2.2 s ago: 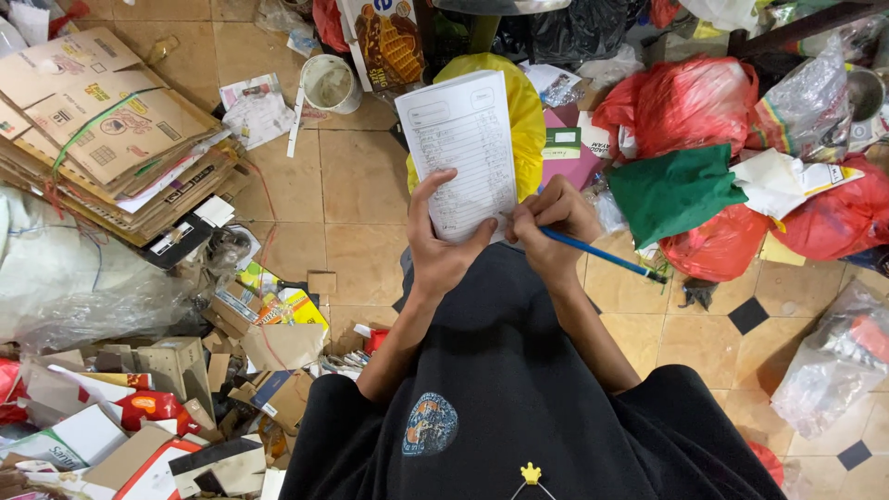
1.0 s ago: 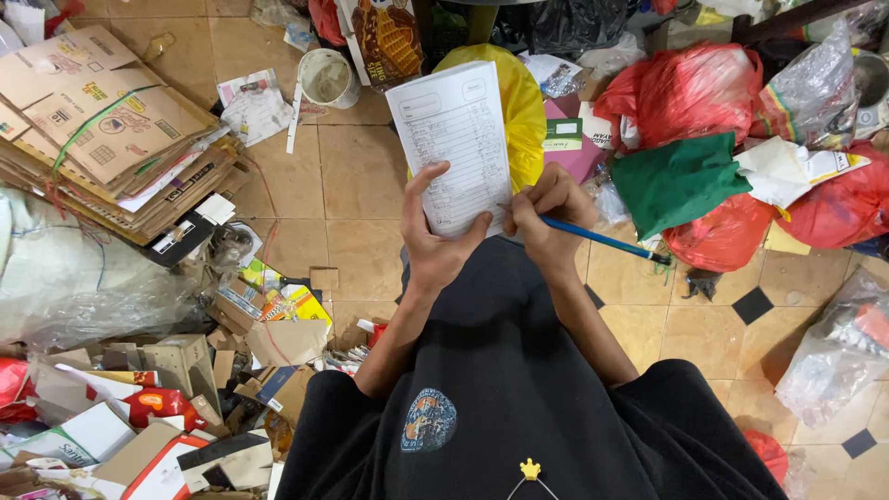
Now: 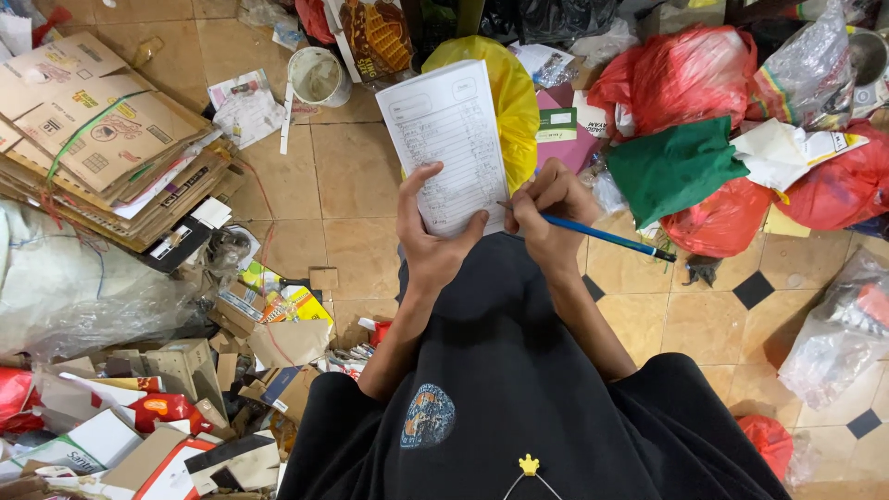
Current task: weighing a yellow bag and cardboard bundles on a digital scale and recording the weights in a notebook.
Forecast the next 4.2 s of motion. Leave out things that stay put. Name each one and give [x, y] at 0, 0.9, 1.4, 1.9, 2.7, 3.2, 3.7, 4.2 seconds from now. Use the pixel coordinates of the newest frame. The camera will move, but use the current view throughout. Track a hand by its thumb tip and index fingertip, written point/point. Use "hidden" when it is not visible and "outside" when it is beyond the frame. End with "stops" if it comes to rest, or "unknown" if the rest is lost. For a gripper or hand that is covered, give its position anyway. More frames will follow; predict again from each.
notebook with green cover: [447, 149] [461, 146] [468, 150] [475, 155] [434, 177] [419, 182] [445, 179] [479, 131]
blue pen: [599, 233] [608, 234] [619, 217] [542, 232] [480, 218] [447, 192] [420, 173] hidden
left hand: [482, 214]/[437, 166] [497, 215]/[454, 163] [498, 216]/[458, 166] [484, 215]/[452, 148] [391, 190]/[399, 161] [381, 172]/[410, 150] [409, 163]/[437, 150] [459, 115]/[466, 102]
right hand: [518, 193]/[545, 213] [536, 182]/[554, 210] [550, 188]/[574, 204] [513, 176]/[522, 171] [451, 173]/[457, 139] [444, 160]/[437, 126] [428, 183]/[395, 158] [504, 143]/[518, 100]

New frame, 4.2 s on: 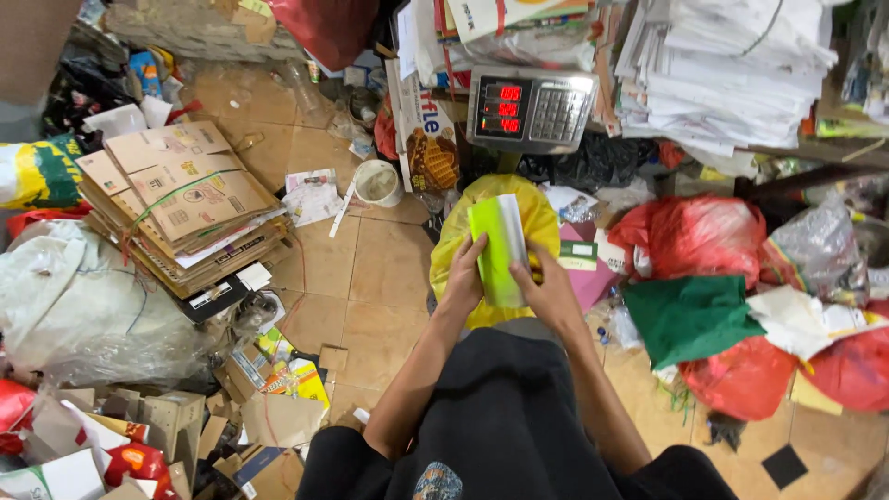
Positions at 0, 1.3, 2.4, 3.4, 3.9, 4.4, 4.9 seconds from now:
notebook with green cover: [499, 250] outside outside hidden hidden hidden hidden
yellow plastic bag: [493, 247] [493, 247] [485, 251] outside outside outside [288, 482]
left hand: [482, 236]/[490, 227] [524, 40]/[523, 14] [490, 309]/[475, 295] outside outside outside outside
right hand: [513, 264]/[530, 233] [542, 40]/[572, 24] [494, 280]/[493, 250] outside outside outside outside

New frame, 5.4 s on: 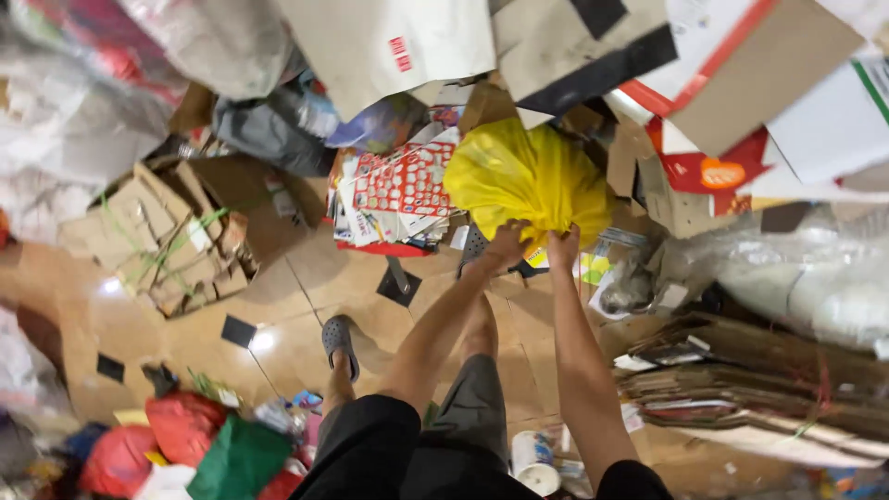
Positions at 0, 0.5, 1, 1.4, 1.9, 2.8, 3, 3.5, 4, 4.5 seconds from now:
cardboard bundle in a box with green twine: [181, 233] [181, 233] [181, 233] [181, 233] [181, 233] [164, 210] [183, 211] [166, 216] [115, 302] [170, 410]
left hand: [533, 239]/[531, 222] [430, 269]/[417, 254] [316, 430]/[305, 427] [205, 455]/[191, 451] [151, 388]/[136, 378] [141, 283]/[132, 261] [158, 273]/[150, 251] [151, 281]/[146, 282] [61, 340]/[69, 332] [121, 398]/[104, 385]
right hand: [548, 228]/[560, 217] [447, 261]/[447, 233] [300, 380]/[275, 365] [195, 442]/[161, 426] [129, 338]/[115, 315] [153, 266]/[158, 247] [161, 254]/[158, 230] [142, 267]/[144, 260] [85, 341]/[98, 331] [117, 434]/[127, 434]

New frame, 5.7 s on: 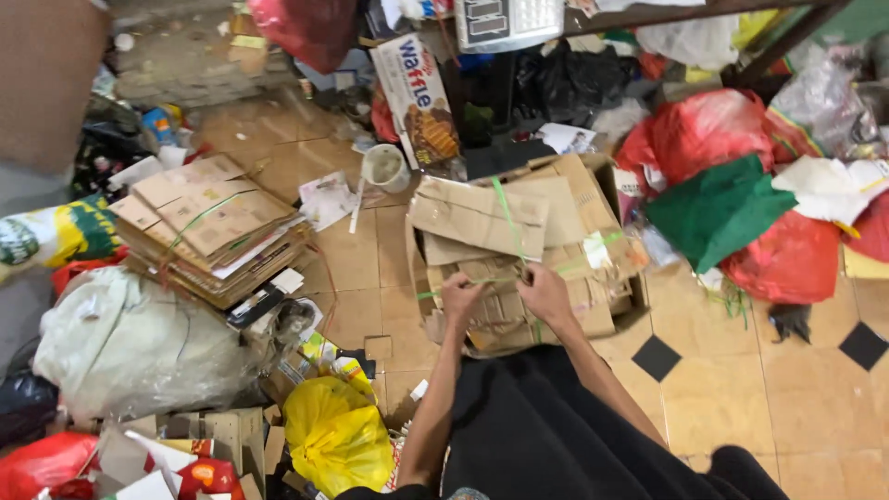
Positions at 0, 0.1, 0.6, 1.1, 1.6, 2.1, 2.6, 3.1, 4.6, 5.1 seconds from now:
cardboard bundle in a box with green twine: [522, 253] [518, 238] [521, 171] [510, 171] [512, 168] [510, 157] stops
left hand: [491, 279]/[468, 292] [486, 256]/[463, 270] [486, 174]/[468, 186] [474, 176]/[465, 174] [475, 177]/[470, 154] [504, 153]/[490, 128] [520, 145]/[502, 128] [476, 60]/[465, 41] [478, 39]/[455, 13] [480, 39]/[452, 12]
right hand: [518, 283]/[528, 284] [515, 256]/[524, 257] [507, 172]/[512, 173] [491, 165]/[501, 157] [498, 174]/[511, 150] [523, 141]/[532, 108] [538, 118]/[546, 82] [539, 48]/[563, 0] [524, 17]/outside [529, 5]/outside

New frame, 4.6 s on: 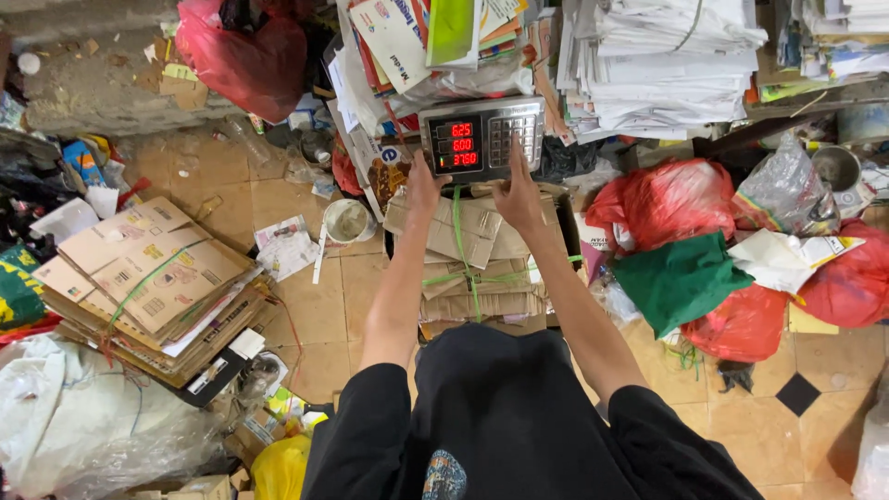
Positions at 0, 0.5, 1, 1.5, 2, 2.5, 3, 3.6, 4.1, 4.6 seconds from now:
left hand: [447, 177]/[422, 148] [449, 176]/[418, 146] [447, 177]/[418, 146] [446, 178]/[424, 153] [448, 179]/[417, 149] [443, 177]/[415, 151] [439, 175]/[425, 108] [429, 178]/[424, 110] stops
right hand: [496, 183]/[517, 134] [502, 172]/[523, 127] [499, 191]/[507, 149] [496, 182]/[502, 142] [498, 179]/[503, 136] [493, 189]/[509, 146] [489, 181]/[505, 131] [484, 183]/[491, 133] [487, 192]/[503, 145] [498, 183]/[508, 133]

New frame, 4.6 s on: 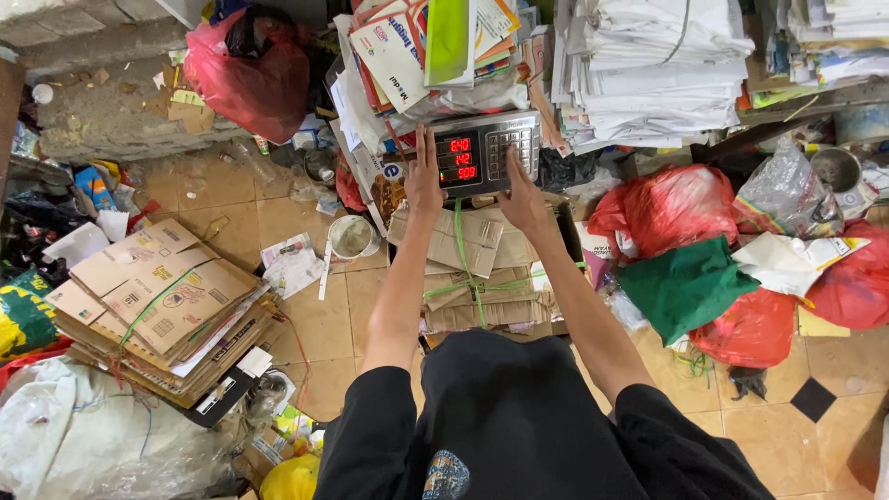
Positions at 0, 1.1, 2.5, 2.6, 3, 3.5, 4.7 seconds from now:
right hand: [505, 193]/[514, 143] [504, 189]/[510, 149] [500, 203]/[502, 165] [501, 198]/[507, 158] [499, 194]/[506, 149] [500, 196]/[513, 157] [500, 203]/[512, 163]

